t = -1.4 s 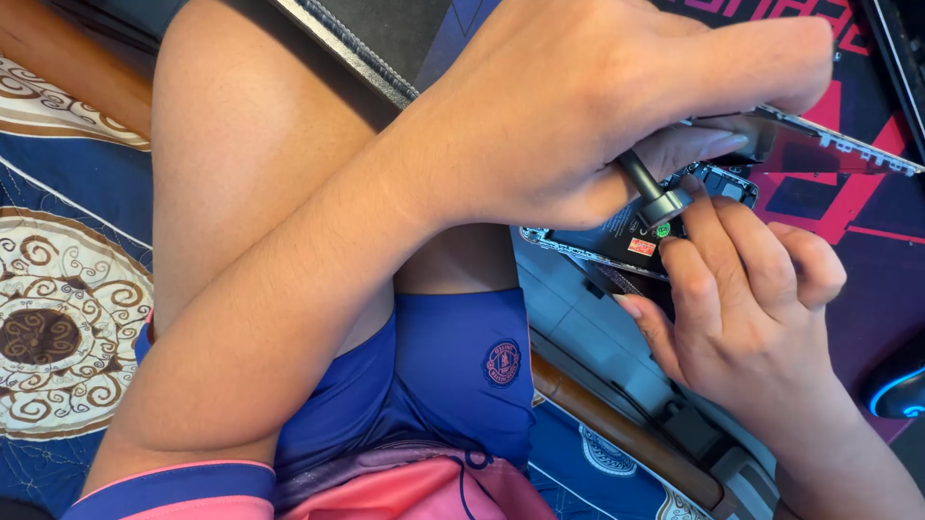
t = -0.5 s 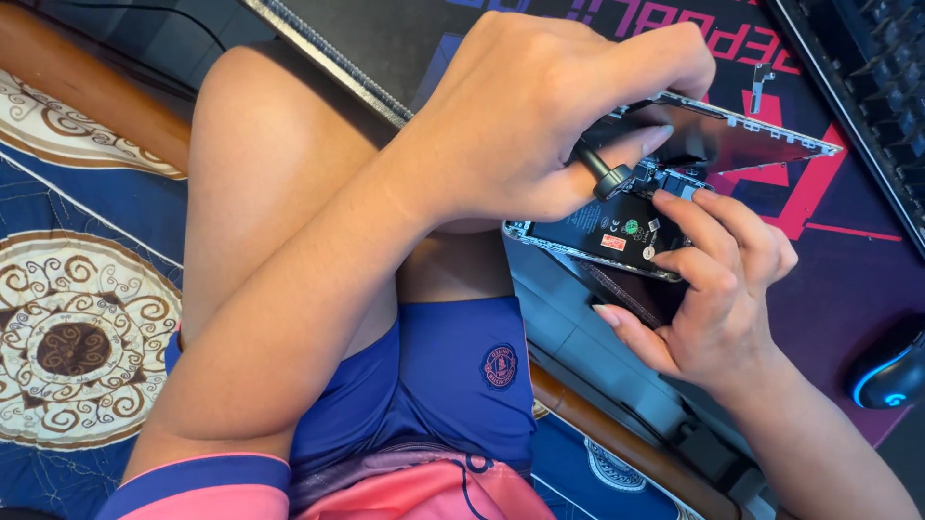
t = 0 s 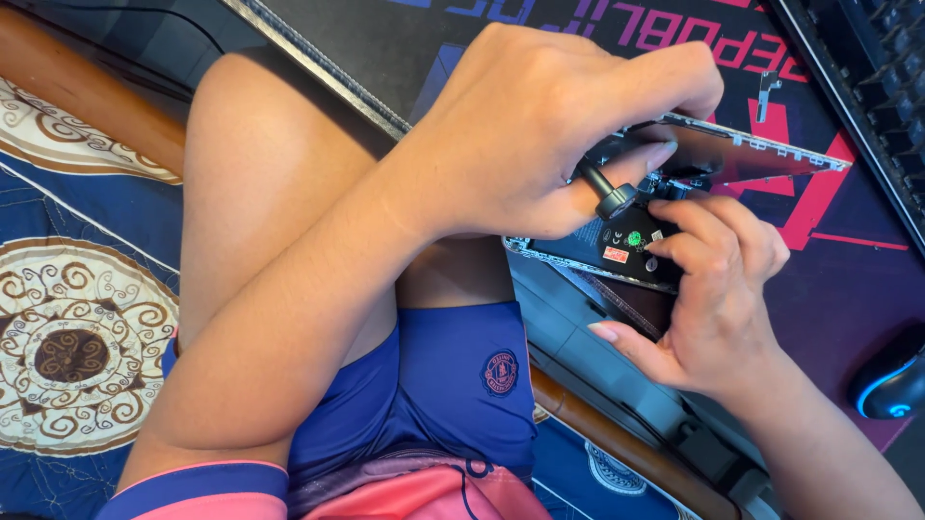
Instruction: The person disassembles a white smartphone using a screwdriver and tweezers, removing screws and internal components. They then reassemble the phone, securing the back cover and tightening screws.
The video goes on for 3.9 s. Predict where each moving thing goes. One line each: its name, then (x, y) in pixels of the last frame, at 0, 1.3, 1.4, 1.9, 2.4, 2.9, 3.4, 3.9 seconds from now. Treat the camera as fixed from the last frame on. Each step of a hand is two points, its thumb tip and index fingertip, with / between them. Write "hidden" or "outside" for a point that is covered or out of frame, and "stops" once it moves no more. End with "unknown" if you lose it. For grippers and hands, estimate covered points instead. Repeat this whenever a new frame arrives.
white smartphone: (643, 207) (647, 213) (646, 214) (646, 216) (704, 232) (653, 237) (667, 255) (671, 262)
olive metal precision screwdriver: (594, 178) (595, 181) (595, 180) (600, 179) (584, 267) (509, 290) (675, 134) (792, 68)
left hand: (638, 139)/(676, 119) (679, 137)/(681, 129) (678, 133)/(683, 129) (684, 136)/(685, 132) (671, 244)/(638, 204) (588, 247)/(581, 228) (700, 120)/(715, 98) (794, 93)/(795, 74)
right hand: (595, 324)/(664, 241) (587, 327)/(650, 258) (588, 326)/(649, 260) (597, 320)/(666, 272) (809, 383)/(851, 369) (633, 302)/(723, 207) (661, 313)/(739, 236) (665, 319)/(741, 256)

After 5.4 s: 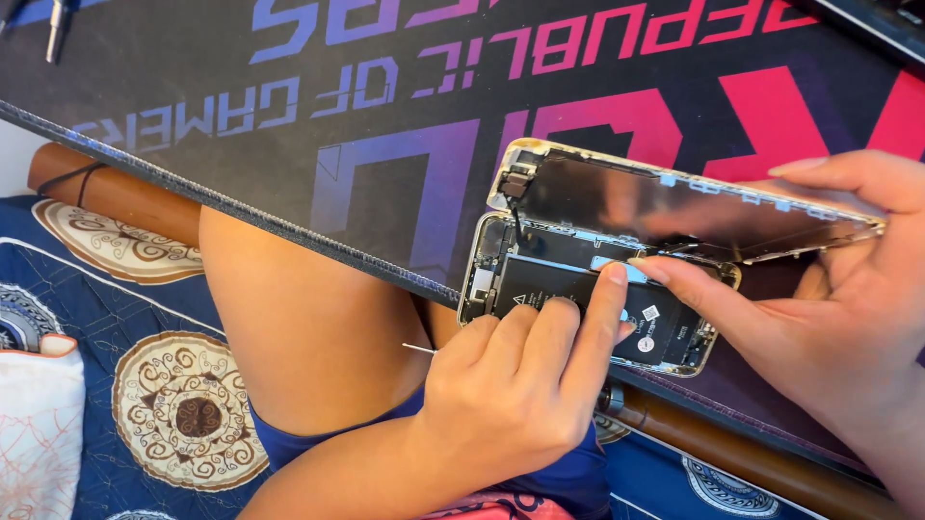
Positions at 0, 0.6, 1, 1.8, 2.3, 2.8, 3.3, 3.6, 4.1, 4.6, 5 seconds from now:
white smartphone: (636, 260) (636, 251) (644, 243) (628, 244) (625, 236) (657, 237) (637, 244) (620, 257) (612, 255) (625, 253) (624, 250)
olive metal precision screwdriver: (506, 371) (512, 367) (517, 366) (489, 382) outside (140, 101) outside stops
small silver metal bracket: (622, 269) (627, 267) (631, 262) (627, 252) (630, 242) (669, 246) (652, 250) (628, 257) (620, 254) stops
olive metal precision screwdriver: (59, 20) (59, 20) (59, 20) (59, 20) (59, 20) (59, 20) (59, 20) outside outside outside outside
left hand: (625, 325)/(612, 262) (587, 312)/(608, 264) (581, 311)/(612, 267) (589, 355)/(620, 322) outside (216, 167)/(172, 138) outside outside outside outside outside
right hand: (638, 284)/(778, 174) (650, 274)/(803, 149) (656, 261)/(808, 143) (629, 255)/(794, 147) (645, 240)/(746, 190) (706, 301)/(676, 238) (672, 269)/(655, 228) (639, 255)/(666, 197) (639, 268)/(716, 204) (650, 269)/(797, 165) (648, 264)/(801, 159)

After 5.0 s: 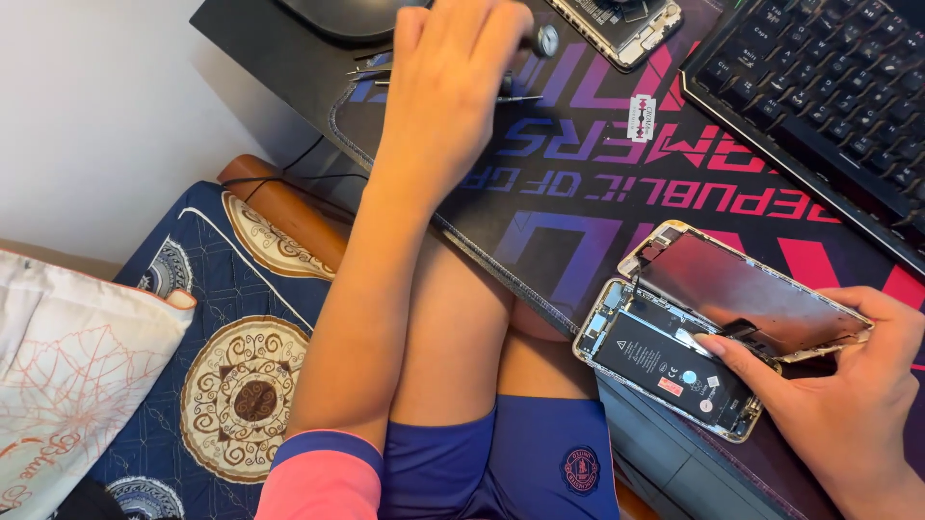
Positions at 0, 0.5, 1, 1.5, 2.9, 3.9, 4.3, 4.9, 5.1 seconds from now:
white smartphone: (701, 332) (695, 333) (701, 353) (709, 364) (702, 322) (692, 324) stops
small silver metal bracket: (691, 341) (689, 339) (699, 362) (707, 370) (699, 332) (699, 336) stops
olive metal precision screwdriver: (467, 64) (453, 80) stops
dark tri-point precision screwdriver: (532, 40) (520, 139) (563, 138) (585, 139) (542, 269) (540, 257) stops
left hand: (500, 45)/(514, 48) (556, 154)/(537, 142) (579, 149)/(585, 135) (594, 155)/(605, 145) (555, 281)/(554, 273) (541, 269)/(549, 275) (541, 276)/(546, 286) stops
right hand: (718, 347)/(839, 295) (715, 348)/(824, 293) (761, 428)/(722, 350) (736, 362)/(702, 359) (671, 360)/(647, 280) (660, 334)/(658, 287) (666, 330)/(666, 296) (674, 331)/(677, 314) (677, 332)/(679, 320)

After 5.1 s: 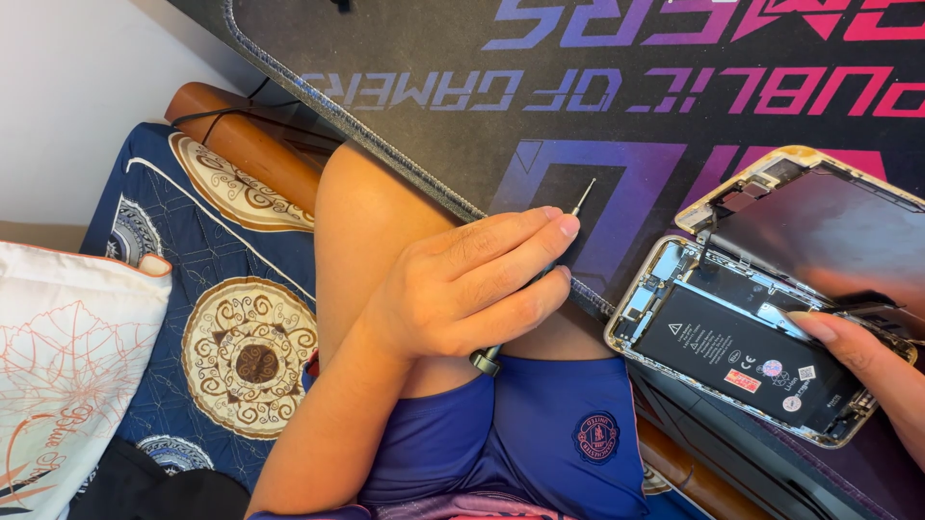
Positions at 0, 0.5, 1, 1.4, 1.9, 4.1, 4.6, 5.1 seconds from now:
white smartphone: (769, 300) (771, 299) (779, 311) (757, 318) (731, 327) hidden hidden (800, 251)
small silver metal bracket: (779, 319) (779, 317) (763, 327) (735, 336) (708, 344) hidden hidden hidden
dark tri-point precision screwdriver: (541, 274) (539, 271) (621, 384) (809, 398) (824, 386) outside outside outside
left hand: (551, 269)/(558, 277) (550, 270)/(558, 274) (680, 409)/(689, 367) (807, 420)/(813, 357) (833, 398)/(820, 359) outside/(918, 371) (867, 387)/(875, 371) (870, 398)/(893, 369)
right hand: (743, 307)/(744, 287) (747, 302)/(746, 298) (816, 328)/(798, 340) (814, 370)/(811, 319) (785, 399)/(733, 340) unknown

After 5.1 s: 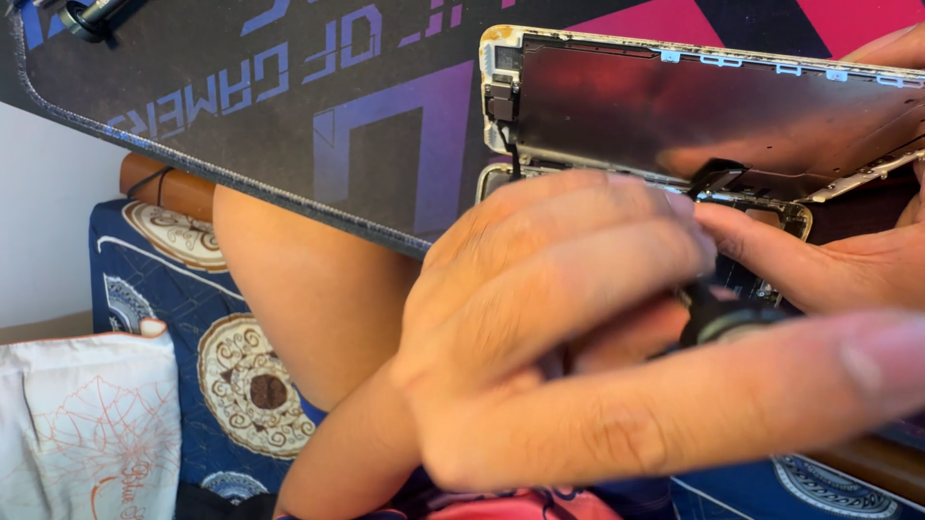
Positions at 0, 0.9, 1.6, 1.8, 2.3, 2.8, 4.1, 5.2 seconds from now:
white smartphone: (672, 162) (640, 250) (633, 243) (635, 240) (637, 239) (637, 239) (630, 242) (637, 239)
dark tri-point precision screwdriver: (705, 303) (224, 125) (331, 39) (329, 39) (250, 54) (256, 44) (375, 227) (366, 228)
left hand: (630, 347)/(634, 310) (266, 79)/(249, 50) (330, 35)/outside (326, 41)/outside (302, 27)/(293, 3) (300, 20)/outside (397, 196)/(375, 183) (388, 196)/(373, 187)
right hand: (686, 199)/(831, 67) (792, 308)/(770, 219) (719, 239)/(794, 159) (718, 241)/(798, 152) (721, 241)/(806, 149) (725, 243)/(804, 150) (726, 250)/(802, 138) (731, 243)/(790, 148)

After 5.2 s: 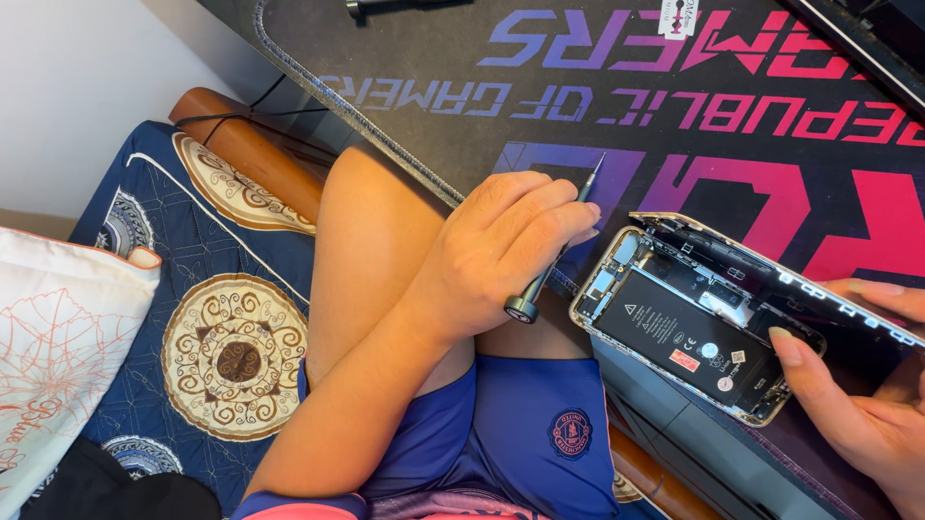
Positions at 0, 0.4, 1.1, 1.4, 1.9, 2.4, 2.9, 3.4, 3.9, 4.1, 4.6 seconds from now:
white smartphone: (701, 318) (716, 310) (735, 297) (737, 297) (741, 298) (753, 289) (746, 282) (745, 280) (752, 286) (735, 275) (736, 259)
dark tri-point precision screwdriver: (559, 238) (573, 360) (785, 378) (783, 376) (776, 377) (837, 366) (885, 389) (894, 401) (889, 413) (889, 404) (786, 446)
left hand: (586, 221)/(589, 211) (623, 374)/(600, 324) (827, 460)/(787, 351) (831, 456)/(787, 371) (824, 469)/(803, 412) (886, 411)/outside (856, 404)/outside (886, 410)/outside (878, 395)/outside (844, 374)/outside (841, 421)/outside
right hand: (779, 341)/(839, 287) (755, 363)/(885, 265) (717, 374)/(888, 260) (715, 374)/(892, 260) (718, 380)/(890, 258) (733, 369)/(890, 260) (731, 362)/(894, 254) (735, 350)/(891, 258) (710, 362)/(903, 268) (745, 360)/(888, 258) (738, 375)/outside

